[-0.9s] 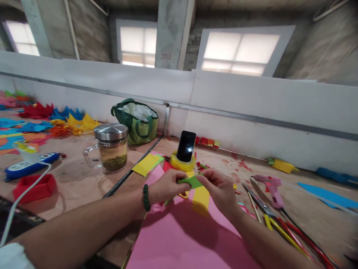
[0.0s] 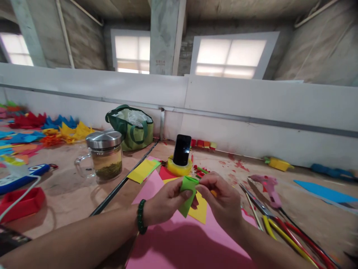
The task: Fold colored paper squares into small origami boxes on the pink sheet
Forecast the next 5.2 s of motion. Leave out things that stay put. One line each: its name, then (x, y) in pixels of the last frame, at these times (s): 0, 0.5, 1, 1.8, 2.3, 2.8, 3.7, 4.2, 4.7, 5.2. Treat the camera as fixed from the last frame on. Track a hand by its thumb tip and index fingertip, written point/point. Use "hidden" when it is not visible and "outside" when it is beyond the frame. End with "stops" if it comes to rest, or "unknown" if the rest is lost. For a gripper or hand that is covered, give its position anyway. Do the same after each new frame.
green origami paper: (188, 195) (187, 197) (186, 202) (187, 201) (187, 195) (185, 197) (187, 204) (186, 204) (184, 238) (181, 220)
left hand: (195, 191)/(195, 195) (197, 194)/(196, 198) (195, 191)/(193, 194) (193, 191)/(186, 194) (202, 217)/(191, 197) (187, 210)/(193, 195) (194, 193)/(191, 204) (195, 193)/(191, 206) (186, 229)/(202, 218) outside/(185, 264)
right hand: (198, 185)/(201, 189) (198, 186)/(197, 186) (197, 188)/(197, 193) (199, 192)/(200, 188) (199, 190)/(200, 189) (197, 192)/(195, 184) (193, 187)/(198, 179) (192, 184)/(196, 179) (189, 204)/(189, 203) (188, 206)/(190, 205)

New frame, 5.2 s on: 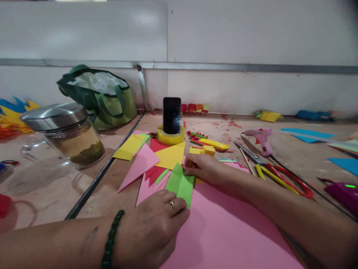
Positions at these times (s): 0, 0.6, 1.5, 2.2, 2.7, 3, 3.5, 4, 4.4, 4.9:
green origami paper: (180, 187) (181, 185) (182, 184) (180, 190) (182, 184) (182, 167) (182, 155) (186, 160) (184, 162) (186, 157)
left hand: (178, 233)/(189, 223) outside/(184, 229) outside/(189, 235) (185, 254)/(195, 234) (183, 230)/(179, 223) (180, 183)/(172, 146) (184, 157)/(184, 158) (174, 158)/(182, 151) (180, 155)/(178, 162) (182, 157)/(180, 153)
right hand: (186, 172)/(187, 170) (192, 193)/(193, 175) (193, 198)/(187, 160) (194, 171)/(193, 156) (188, 190)/(183, 169) (190, 167)/(194, 164) (194, 159)/(191, 156) (199, 159)/(197, 158) (204, 165)/(199, 173) (206, 160)/(202, 170)

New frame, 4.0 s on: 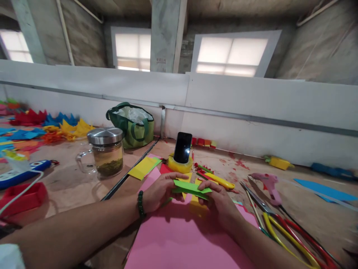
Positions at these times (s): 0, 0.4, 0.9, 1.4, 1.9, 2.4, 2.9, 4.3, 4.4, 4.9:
green origami paper: (191, 189) (188, 191) (191, 186) (191, 189) (182, 222) (184, 212) (184, 209) (182, 221) (184, 219) (185, 218)
left hand: (181, 185)/(188, 180) (186, 183)/(183, 190) (188, 184)/(186, 181) (186, 178)/(183, 185) (193, 210)/(195, 224) (195, 201)/(195, 216) (197, 200)/(198, 217) (191, 190)/(189, 204) (194, 193)/(187, 205) (188, 222)/(192, 195)
right hand: (202, 190)/(201, 190) (207, 198)/(201, 204) (209, 193)/(204, 203) (205, 189)/(202, 182) (196, 203)/(196, 192) (201, 196)/(200, 188) (197, 197)/(203, 190) (196, 194)/(200, 184) (197, 191)/(200, 183) (196, 204)/(195, 200)

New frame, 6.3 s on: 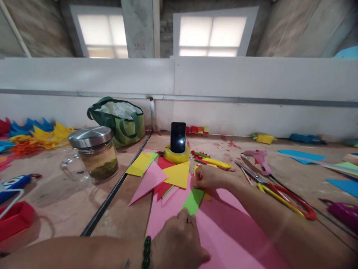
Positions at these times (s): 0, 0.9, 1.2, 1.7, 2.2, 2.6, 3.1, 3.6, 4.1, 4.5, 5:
green origami paper: (194, 201) (192, 204) (189, 213) (191, 207) (191, 205) (188, 211) (187, 215) (188, 209) (194, 195) (192, 199) (191, 202)
left hand: (204, 254)/(191, 224) (204, 259)/(189, 223) (207, 263)/(191, 233) (204, 261)/(190, 226) (201, 257)/(189, 223) (201, 256)/(189, 222) (202, 258)/(190, 228) (199, 254)/(191, 225) (205, 231)/(196, 211) (192, 207)/(191, 201) (189, 206)/(197, 205)
right hand: (197, 187)/(198, 187) (195, 185)/(198, 184) (182, 209)/(191, 206) (191, 194)/(193, 194) (196, 186)/(198, 186) (184, 202)/(188, 199) (182, 209)/(187, 206) (189, 194)/(194, 191) (191, 169)/(196, 177) (198, 188)/(198, 187) (195, 202)/(194, 177)

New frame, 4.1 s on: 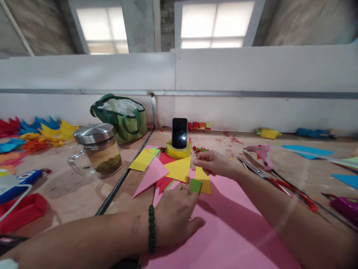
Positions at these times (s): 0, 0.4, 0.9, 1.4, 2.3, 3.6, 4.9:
green origami paper: (195, 188) (192, 192) (191, 195) (193, 192) (198, 195) (200, 191) (194, 183)
left hand: (204, 221)/(196, 203) (192, 199)/(192, 194) (189, 198)/(197, 198) (189, 227)/(193, 226) (189, 183)/(184, 161) (189, 192)/(186, 166) (191, 193)/(193, 198)
right hand: (192, 163)/(197, 171) (198, 182)/(198, 181) (196, 195)/(195, 171) (201, 181)/(195, 170) (202, 179)/(196, 167) (206, 177)/(194, 172) (200, 193)/(207, 192)

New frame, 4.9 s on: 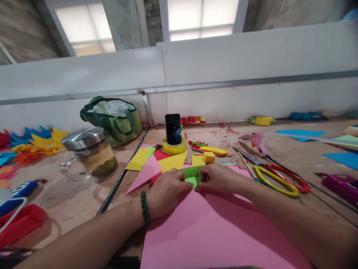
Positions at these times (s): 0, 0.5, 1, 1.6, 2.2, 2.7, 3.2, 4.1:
green origami paper: (191, 177) (194, 178) (196, 178) (186, 169) (192, 181) (191, 180) (189, 182) (190, 176)
left hand: (188, 187)/(190, 191) (177, 193)/(177, 204) (178, 190)/(182, 198) (189, 184)/(186, 162) (175, 183)/(176, 188) (189, 195)/(188, 195) (190, 196)/(192, 195) (185, 191)/(186, 196)
right hand: (197, 186)/(204, 184) (213, 185)/(217, 182) (200, 168)/(197, 162) (196, 171)/(190, 162) (204, 175)/(197, 179) (204, 195)/(197, 187) (200, 190)/(198, 194) (196, 184)/(195, 163)

